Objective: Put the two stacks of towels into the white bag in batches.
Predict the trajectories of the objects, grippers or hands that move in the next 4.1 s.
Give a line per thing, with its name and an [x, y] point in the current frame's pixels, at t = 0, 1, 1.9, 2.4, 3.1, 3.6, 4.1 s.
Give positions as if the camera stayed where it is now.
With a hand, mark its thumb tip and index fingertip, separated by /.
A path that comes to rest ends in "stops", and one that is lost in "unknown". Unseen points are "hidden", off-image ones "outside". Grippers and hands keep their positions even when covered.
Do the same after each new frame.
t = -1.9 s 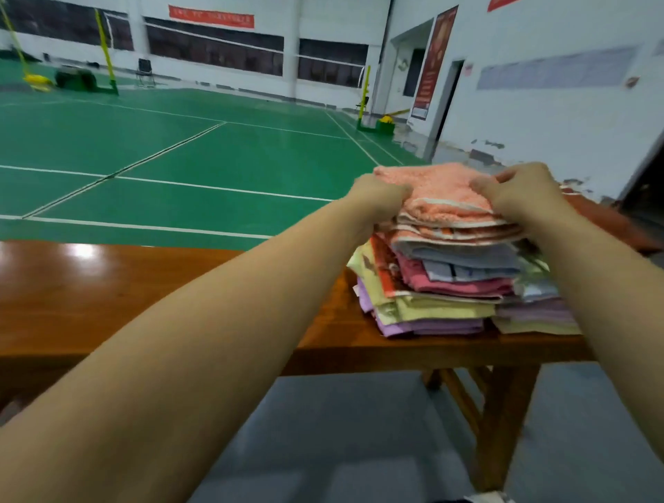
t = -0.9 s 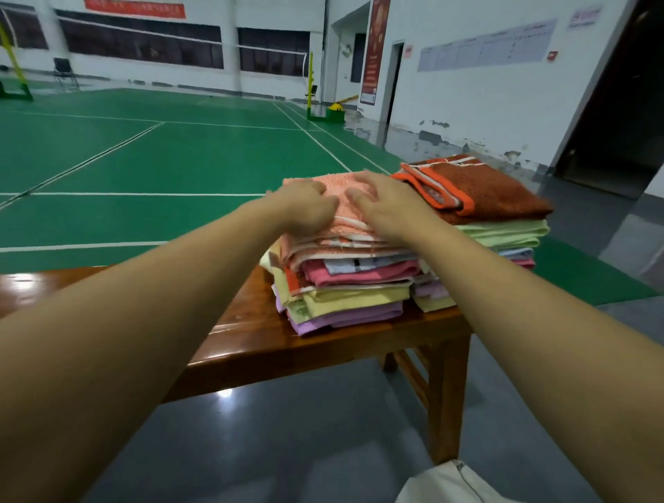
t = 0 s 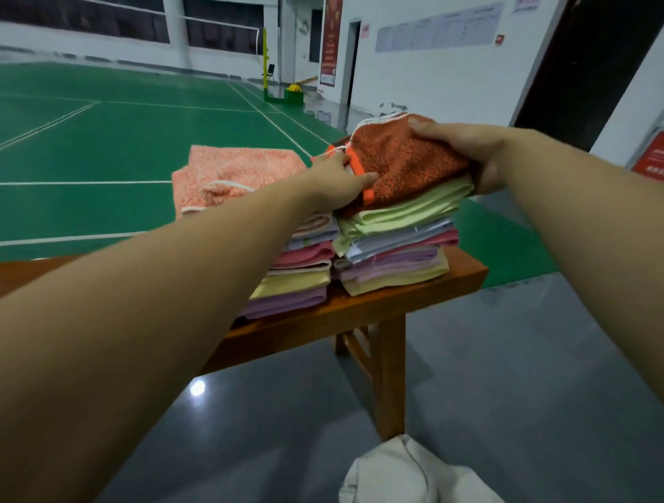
rust and green towel bundle: [405, 176] [415, 151] [584, 384] outside outside outside outside
white bag: [410, 475] [410, 475] [410, 475] [410, 475] [410, 475] outside outside
left hand: [376, 174]/[353, 167] [403, 120]/[362, 134] [486, 315]/[537, 349] outside/[456, 496] outside/[436, 499] outside/[424, 485] [420, 471]/[413, 471]
right hand: [401, 131]/[409, 161] [445, 107]/[422, 144] [649, 376]/[601, 371] outside outside outside outside

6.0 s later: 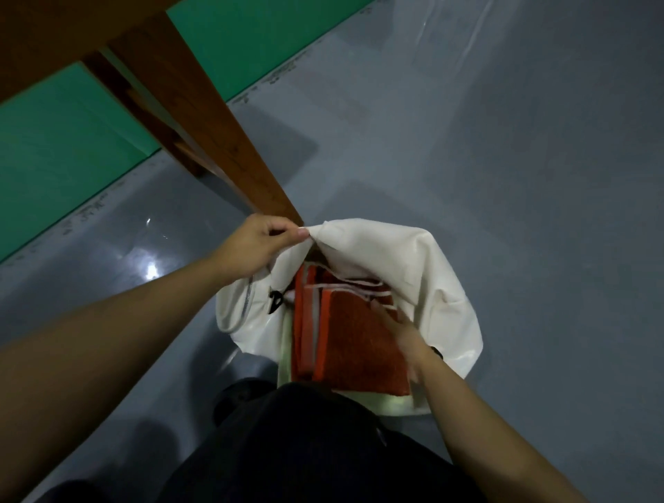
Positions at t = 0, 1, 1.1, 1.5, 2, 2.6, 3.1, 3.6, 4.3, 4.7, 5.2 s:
rust and green towel bundle: [345, 337] [330, 304] [327, 295] [326, 293] [321, 306] [308, 301] [289, 318] stops
white bag: [363, 272] [364, 297] [362, 295] [363, 297] [367, 290] [346, 302] [353, 294] [280, 309] stops
left hand: [307, 228]/[310, 238] [327, 218]/[312, 239] [328, 214]/[307, 234] [322, 208]/[296, 229] [326, 246]/[313, 219] [308, 246]/[310, 236] [304, 261]/[287, 226] [244, 203]/[225, 133] unknown
right hand: [371, 304]/[367, 303] [327, 302]/[339, 280] [317, 294]/[330, 272] [327, 280]/[362, 254] [339, 296]/[352, 279] [298, 301]/[313, 278] [353, 309]/[348, 310] [348, 213]/[355, 196] unknown

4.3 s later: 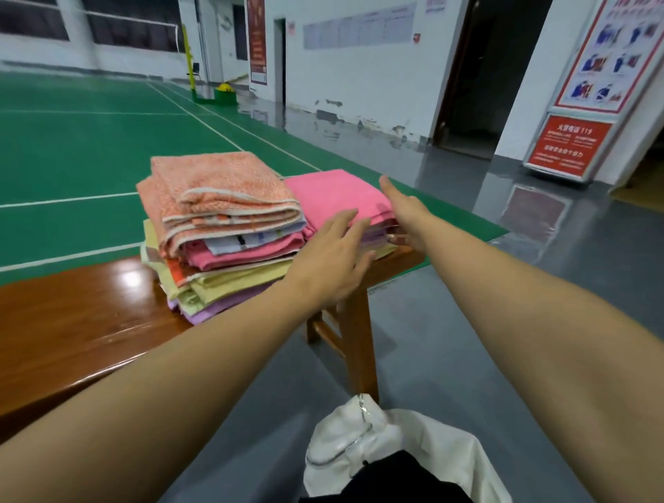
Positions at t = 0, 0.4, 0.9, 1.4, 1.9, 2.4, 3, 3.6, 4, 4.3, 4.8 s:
bright pink topped towel bundle: [337, 197] [337, 197] [333, 194] [425, 212] [479, 367] [447, 497] outside outside outside outside [424, 463]
white bag: [399, 441] [399, 441] [399, 441] [399, 441] [399, 441] [399, 441] [428, 443] [427, 455] [424, 456] [434, 449] [422, 470]
left hand: [373, 249]/[365, 215] [356, 247]/[340, 210] [355, 253]/[337, 214] [399, 207]/[346, 206] [406, 329]/[453, 361] [426, 465]/[421, 443] [409, 462]/[403, 449] [364, 436]/[383, 413] [375, 435]/[374, 425] [398, 402]/[376, 412] [392, 393]/[380, 406]
right hand: [378, 176]/[379, 206] [360, 168]/[361, 211] [337, 183]/[343, 209] [463, 209]/[441, 212] [518, 374]/[497, 368] [485, 487]/outside outside outside outside outside [460, 439]/[466, 468]

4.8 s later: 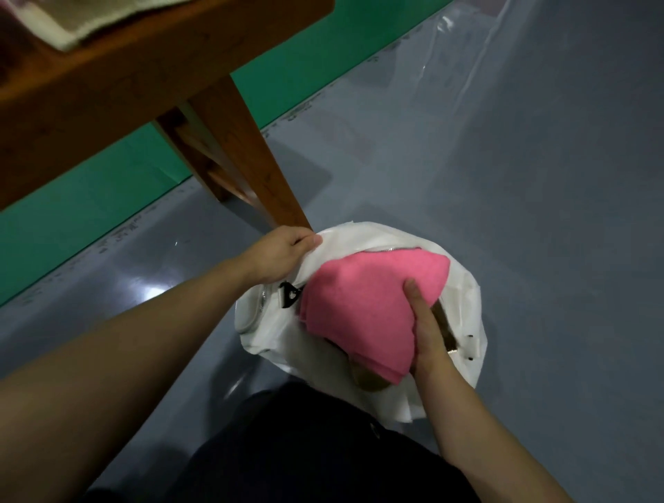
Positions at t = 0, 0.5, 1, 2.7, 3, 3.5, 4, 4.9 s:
bright pink topped towel bundle: [368, 306] [365, 318] [367, 318] [306, 303] [302, 311] [305, 313] [306, 296] [301, 306]
white bag: [363, 322] [362, 322] [355, 326] [331, 305] [331, 303] [336, 298] [340, 291] [134, 403]
left hand: [320, 238]/[311, 256] [287, 280]/[273, 299] [297, 321]/[285, 322] [249, 259]/[260, 259] [252, 259]/[259, 269] [305, 284]/[313, 263] [304, 311]/[291, 252] outside
right hand: [409, 272]/[417, 290] [404, 297]/[387, 321] [402, 303]/[387, 323] [311, 286]/[314, 292] [294, 272]/[302, 273] [312, 304]/[317, 276] [320, 302]/[323, 272] outside

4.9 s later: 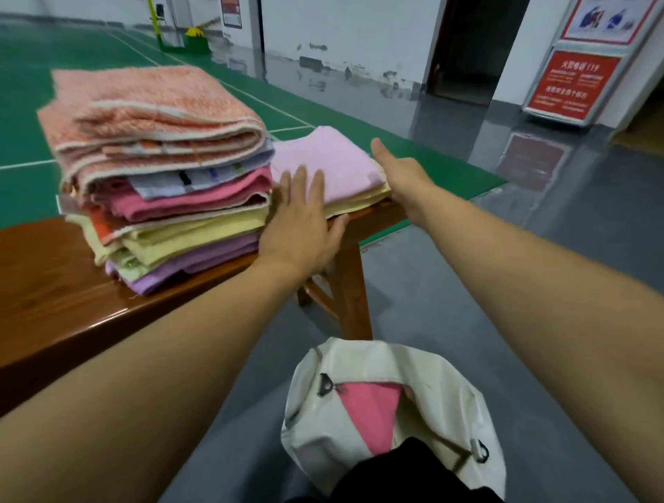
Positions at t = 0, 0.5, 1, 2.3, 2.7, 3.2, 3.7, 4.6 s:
lilac and yellow towel bundle: [330, 168] [324, 169] [358, 203] [467, 390] [453, 477] [447, 461] [432, 476] [430, 426]
white bag: [392, 415] [392, 415] [392, 415] [392, 415] [392, 415] [392, 415] [457, 375] [436, 393]
left hand: [345, 214]/[319, 170] [347, 209]/[318, 188] [345, 205]/[328, 180] [393, 328]/[403, 359] [435, 437]/[437, 443] [444, 424]/[403, 393] [432, 348]/[428, 367] [392, 317]/[407, 345]
right hand: [368, 130]/[379, 168] [329, 168]/[352, 185] [394, 178]/[404, 213] [515, 371]/[490, 381] [469, 478]/[456, 494] [465, 430]/[451, 457] [459, 448]/[449, 461] [451, 392]/[450, 401]

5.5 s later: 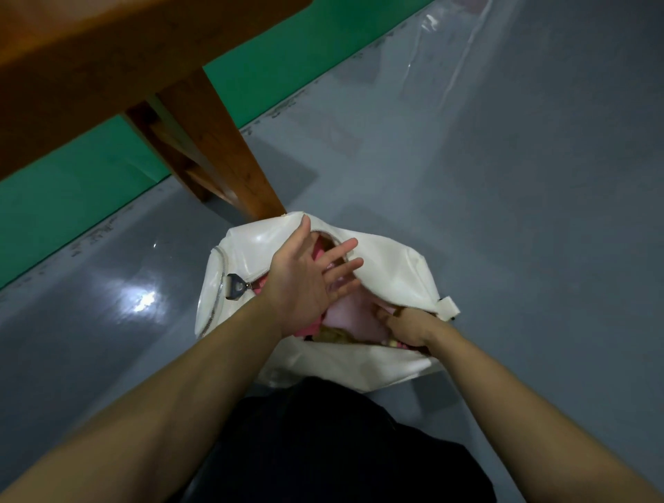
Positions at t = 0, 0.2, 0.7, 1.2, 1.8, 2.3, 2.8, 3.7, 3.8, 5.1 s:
peach-orange topped towel bundle: outside outside outside outside outside outside outside [350, 143] [355, 191] [338, 344]
lilac and yellow towel bundle: [355, 314] [357, 321] [363, 310] [335, 342] stops
white bag: [327, 301] [328, 303] [322, 301] [265, 327] [265, 327] [265, 327] [265, 327] [265, 327] [265, 327] [325, 281]
left hand: [310, 217]/[317, 224] [315, 224]/[325, 229] [290, 202]/[310, 221] [297, 195]/[296, 196] unknown
right hand: [375, 308]/[376, 314] [379, 321]/[386, 312] [331, 331]/[330, 317] [345, 286]/[330, 239] unknown

